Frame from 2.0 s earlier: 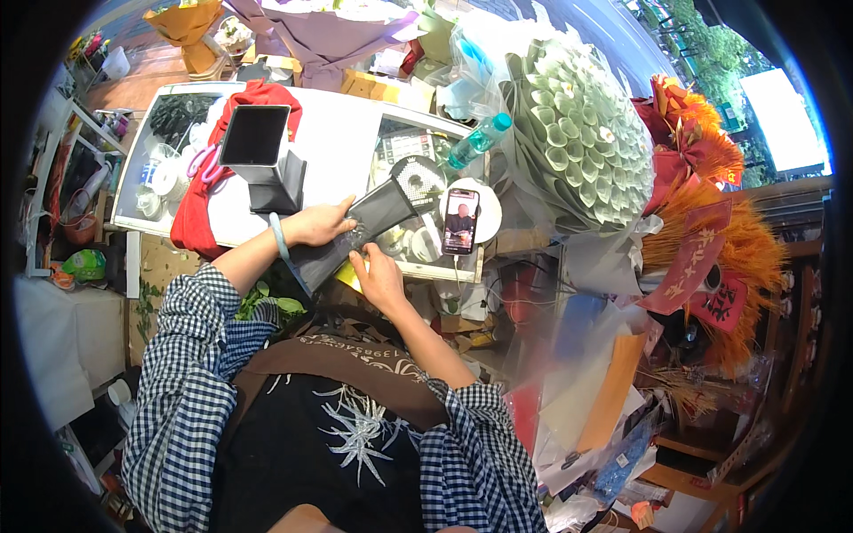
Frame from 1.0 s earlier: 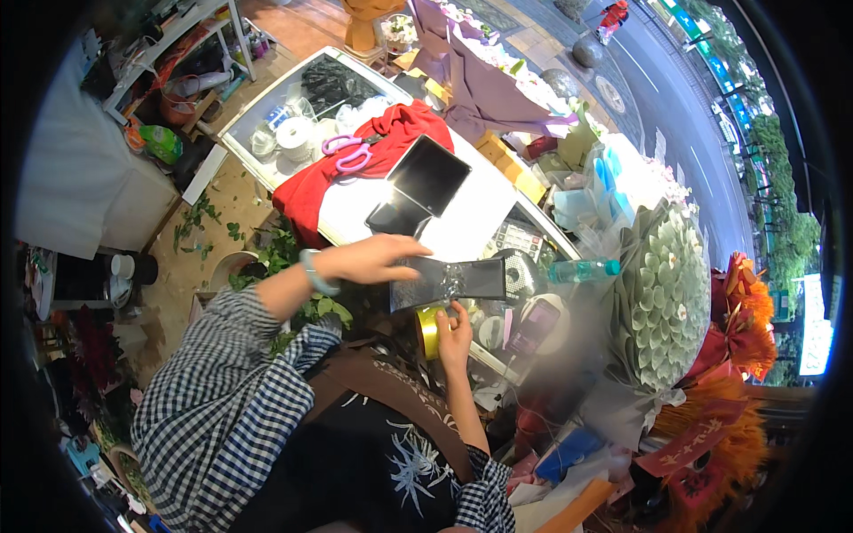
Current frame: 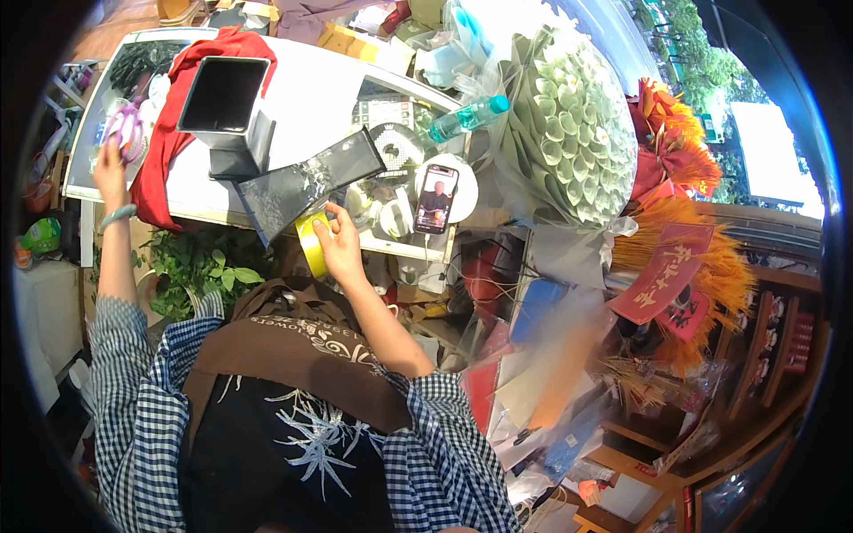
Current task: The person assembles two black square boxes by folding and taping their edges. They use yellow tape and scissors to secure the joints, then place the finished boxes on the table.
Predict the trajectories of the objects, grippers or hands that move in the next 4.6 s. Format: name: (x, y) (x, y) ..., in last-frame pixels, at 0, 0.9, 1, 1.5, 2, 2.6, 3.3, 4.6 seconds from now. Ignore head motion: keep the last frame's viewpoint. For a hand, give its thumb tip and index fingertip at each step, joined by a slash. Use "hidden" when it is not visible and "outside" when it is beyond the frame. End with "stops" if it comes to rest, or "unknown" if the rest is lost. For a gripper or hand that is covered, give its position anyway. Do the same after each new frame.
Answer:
purple-handled scissors: (128, 124) (344, 240) (347, 240) (344, 228) (350, 234) (353, 224) (341, 242) (333, 243)
left hand: (112, 142)/(117, 138) (293, 235)/(312, 239) (298, 234)/(316, 239) (304, 234)/(310, 243) (305, 233)/(308, 244) (302, 231)/(303, 248) (304, 237)/(301, 216) (303, 223)/(308, 222)
right hand: (315, 224)/(326, 206) (336, 219)/(326, 213) (328, 226)/(325, 216) (370, 232)/(343, 224) (369, 248)/(348, 223) (380, 242)/(349, 214) (334, 257)/(355, 213) (316, 268)/(331, 221)

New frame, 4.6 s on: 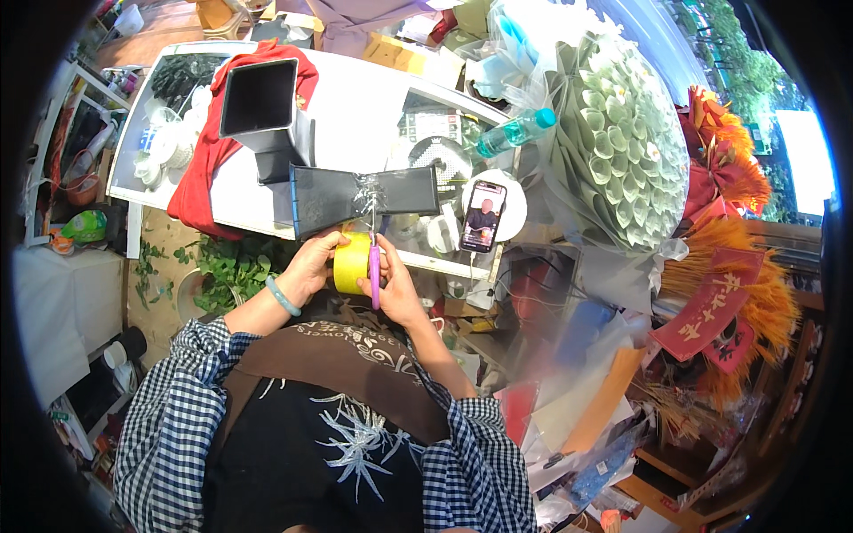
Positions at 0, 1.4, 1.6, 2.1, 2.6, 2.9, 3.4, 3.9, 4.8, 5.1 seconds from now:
yellow tape roll: (352, 263) (345, 262) (346, 261) (341, 259) (341, 257) (343, 259) (344, 259) (342, 258) (340, 263) (334, 274)
purple-handled scissors: (375, 259) (401, 264) (396, 259) (389, 259) (386, 257) (389, 257) (385, 259) (376, 256) (370, 250) (369, 246)
right hand: (357, 282)/(375, 235) (387, 278)/(389, 252) (383, 271)/(383, 248) (378, 272)/(388, 245) (371, 271)/(382, 243) (378, 267)/(383, 244) (370, 272)/(381, 243) (371, 265)/(381, 242) (365, 263)/(375, 241) (364, 257)/(377, 236)

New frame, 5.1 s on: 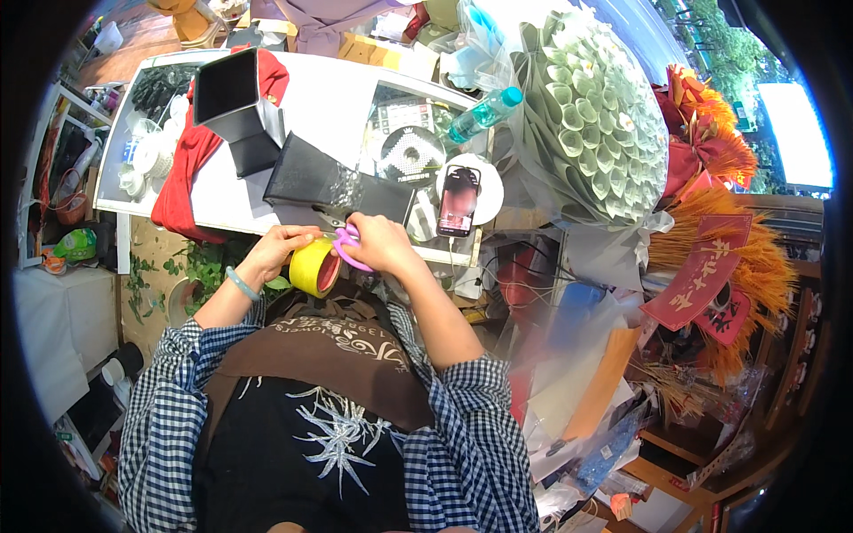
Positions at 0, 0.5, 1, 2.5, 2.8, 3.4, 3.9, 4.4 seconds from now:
black hourglass-shaped box: (240, 115) (240, 115) (240, 115) (240, 115) (240, 115) (240, 115) (243, 105) (282, 190)
yellow tape roll: (315, 268) (304, 269) (271, 286) (286, 258) (301, 249) (343, 272) (339, 285) (370, 286)
purple-handled scissors: (345, 237) (345, 216) (233, 182) (210, 190) stops
left hand: (311, 236)/(320, 235) (293, 242)/(302, 238) (250, 270)/(258, 259) (267, 240)/(276, 234) (292, 238)/(300, 232) (269, 198)/(232, 167) (262, 127)/(229, 111) (260, 208)/(269, 191)
right hand: (341, 249)/(354, 227) (346, 223)/(361, 202) (238, 199)/(240, 184) (288, 237)/(295, 210) (313, 237)/(308, 223) (352, 256)/(349, 254) (343, 277)/(339, 274) (376, 274)/(372, 272)

